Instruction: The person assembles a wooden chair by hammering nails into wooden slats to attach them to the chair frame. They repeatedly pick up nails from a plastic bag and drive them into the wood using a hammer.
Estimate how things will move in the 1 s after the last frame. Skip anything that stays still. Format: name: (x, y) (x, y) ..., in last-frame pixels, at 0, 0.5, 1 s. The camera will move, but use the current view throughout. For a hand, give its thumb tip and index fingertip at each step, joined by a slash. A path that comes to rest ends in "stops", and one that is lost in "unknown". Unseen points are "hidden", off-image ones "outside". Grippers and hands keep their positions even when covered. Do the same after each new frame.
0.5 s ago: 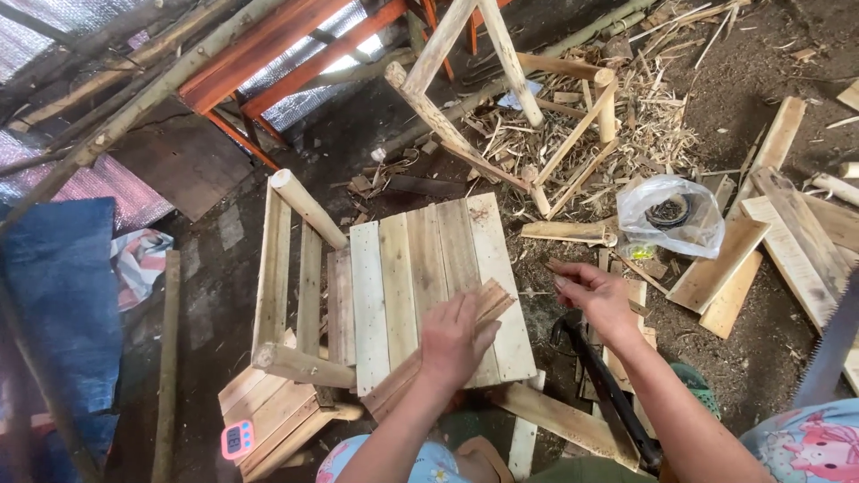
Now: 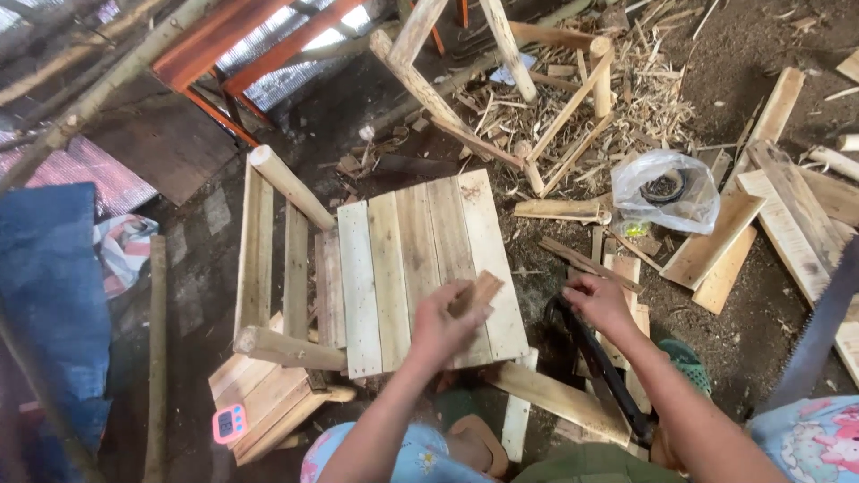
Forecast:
brown wooden slat: (454, 322) (435, 360) (463, 342)
left hand: (490, 314)/(472, 288) (458, 298)/(460, 288) (463, 269)/(464, 265)
right hand: (565, 293)/(564, 286) (550, 298)/(548, 292) (600, 380)/(606, 352)

